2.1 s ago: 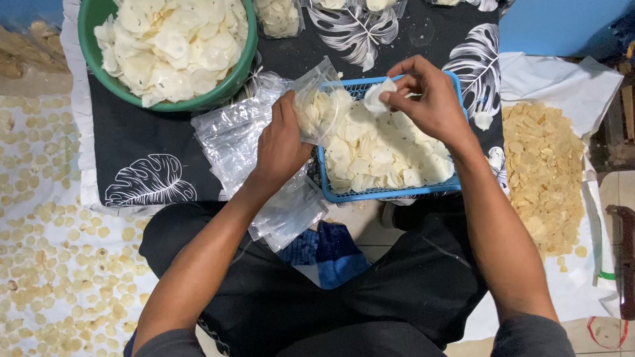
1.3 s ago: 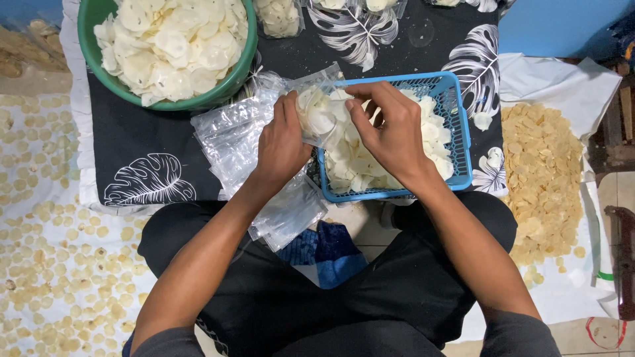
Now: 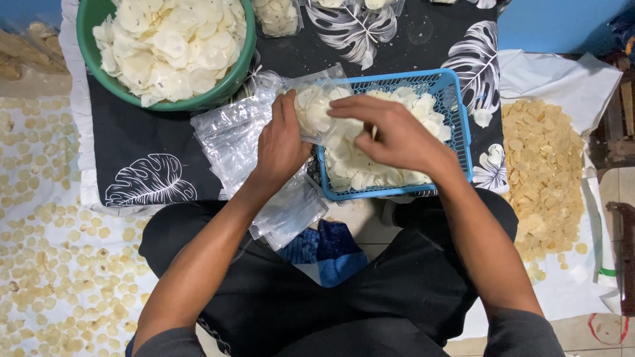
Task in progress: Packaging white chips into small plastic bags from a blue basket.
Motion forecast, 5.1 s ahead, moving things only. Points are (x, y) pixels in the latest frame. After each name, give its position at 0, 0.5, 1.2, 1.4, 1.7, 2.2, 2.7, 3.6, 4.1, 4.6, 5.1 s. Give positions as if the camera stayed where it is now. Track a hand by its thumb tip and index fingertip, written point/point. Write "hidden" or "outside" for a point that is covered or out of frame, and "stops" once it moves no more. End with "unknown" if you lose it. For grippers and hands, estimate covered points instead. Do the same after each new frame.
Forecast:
clear plastic bag of white chips: (316, 107) (294, 91) (313, 101) (312, 101) (312, 102) (317, 105) (318, 106) stops
round white chip: hidden hidden (373, 111) (375, 112) (376, 118) (371, 77) (319, 108) hidden hidden hidden hidden
left hand: (303, 137)/(295, 92) (303, 123)/(277, 85) (310, 136)/(292, 94) (308, 135)/(292, 94) (308, 136)/(292, 96) (307, 141)/(293, 94) (308, 139)/(295, 95) (306, 137)/(296, 97) (305, 141)/(297, 99) stops
right hand: (367, 131)/(332, 114) (387, 119)/(386, 120) (388, 112)/(383, 108) (384, 111)/(384, 110) (384, 121)/(385, 112) (378, 79)/(382, 64) (362, 94)/(344, 94) (335, 144)/(328, 128) (345, 147)/(331, 124) (355, 133)/(335, 112) (354, 141)/(327, 118)

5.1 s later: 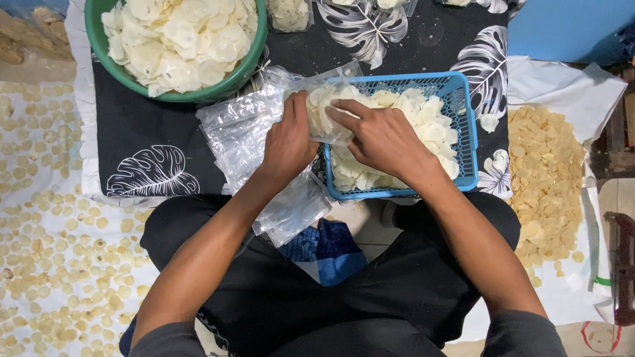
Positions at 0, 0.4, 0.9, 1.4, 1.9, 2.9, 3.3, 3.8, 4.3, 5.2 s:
round white chip: hidden hidden hidden (377, 97) (346, 97) hidden hidden hidden hidden hidden
right hand: (360, 138)/(334, 114) (386, 120)/(351, 101) (372, 117)/(369, 102) (384, 99)/(386, 96) (358, 102)/(357, 102) (329, 108)/(337, 101) (348, 129)/(343, 101) (340, 104)/(337, 95) (369, 121)/(376, 111) (399, 89)/(395, 85)

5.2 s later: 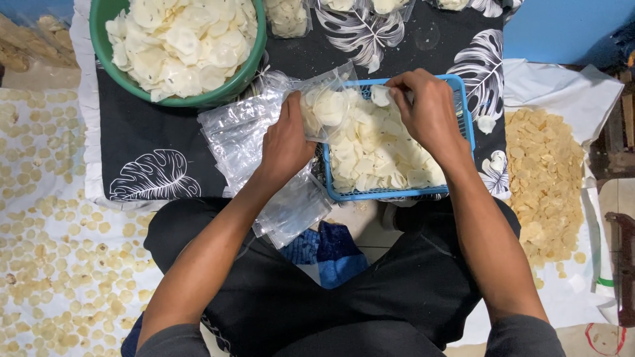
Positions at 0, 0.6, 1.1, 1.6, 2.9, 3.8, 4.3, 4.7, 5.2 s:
round white chip: (381, 95) (335, 127) (329, 119) hidden hidden hidden hidden hidden hidden
round white chip: hidden hidden hidden hidden hidden (390, 82) (343, 108) (331, 108) hidden
right hand: (397, 93)/(393, 89) (348, 121)/(343, 119) (338, 120)/(337, 122) (339, 121)/(336, 106) (399, 99)/(391, 95) (403, 79)/(402, 72) (360, 104)/(352, 97) (360, 116)/(341, 96) (344, 115)/(343, 119)

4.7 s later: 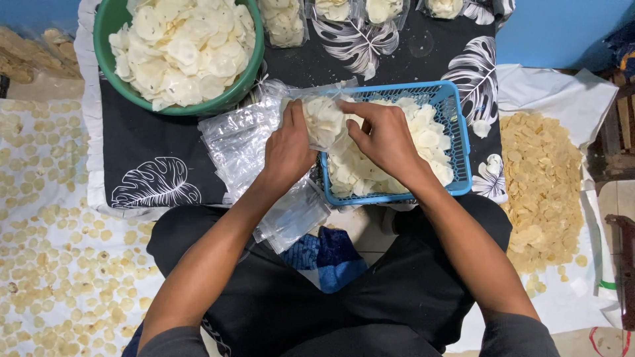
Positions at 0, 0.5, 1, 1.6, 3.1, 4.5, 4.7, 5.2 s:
right hand: (357, 121)/(339, 102) (342, 120)/(341, 124) (354, 119)/(333, 108) (398, 135)/(391, 129) (354, 104)/(358, 106) (347, 117)/(350, 117) (344, 118)/(348, 119) (351, 117)/(343, 111)

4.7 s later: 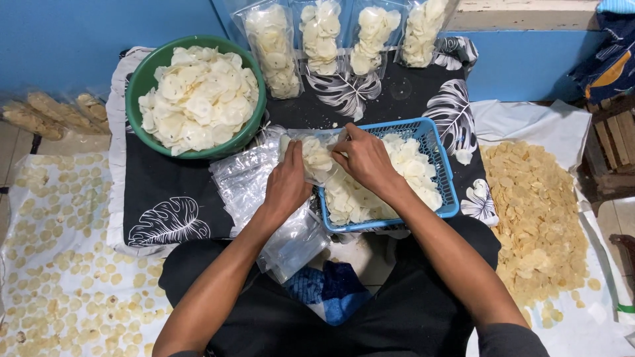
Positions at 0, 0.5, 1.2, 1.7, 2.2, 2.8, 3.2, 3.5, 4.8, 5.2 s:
round white chip: hidden hidden hidden hidden hidden hidden hidden (370, 152) (361, 128) (328, 144)
right hand: (334, 154)/(338, 155) (337, 152)/(330, 148) (328, 159)/(322, 154) (321, 166)/(323, 165) (368, 129)/(365, 125) (374, 157)/(371, 148) (381, 163)/(376, 160) (383, 149)/(383, 145) (371, 128)/(372, 126) (340, 144)/(338, 149)

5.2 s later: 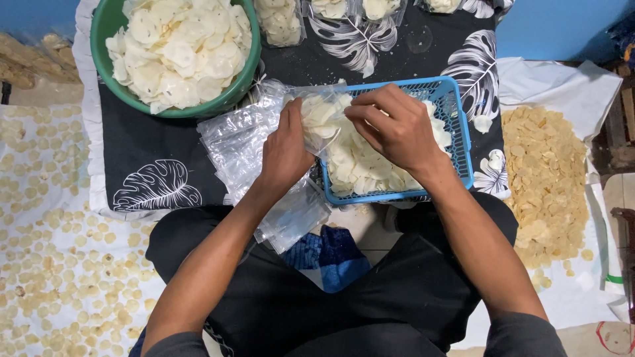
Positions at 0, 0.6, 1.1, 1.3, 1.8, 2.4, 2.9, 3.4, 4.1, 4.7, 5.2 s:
clear plastic bag of white chips: (319, 117) (314, 120) (319, 111) (302, 86) (355, 72) (339, 15) outside stops
empty clear plastic bag: hidden hidden hidden (279, 193) (279, 193) (279, 193) (279, 193) (273, 168) (277, 169) (340, 102) (340, 101)
left hand: (305, 142)/(300, 101) (306, 145)/(303, 101) (306, 138)/(300, 93) (326, 116)/(296, 87) (370, 125)/(331, 72) (301, 92)/(268, 63) (274, 110)/(264, 101) (247, 103)/(247, 110) (256, 68)/(225, 52) (319, 96)/(286, 52) (352, 135)/(362, 121)
right hand: (354, 107)/(351, 112) (329, 113)/(338, 118) (335, 113)/(323, 106) (377, 84)/(373, 57) (318, 115)/(349, 70) (345, 31)/(365, 23) (354, 28)/(376, 10) (294, 178)/(288, 137) (307, 123)/(305, 124) (381, 76)/(381, 57) (364, 102)/(349, 90)

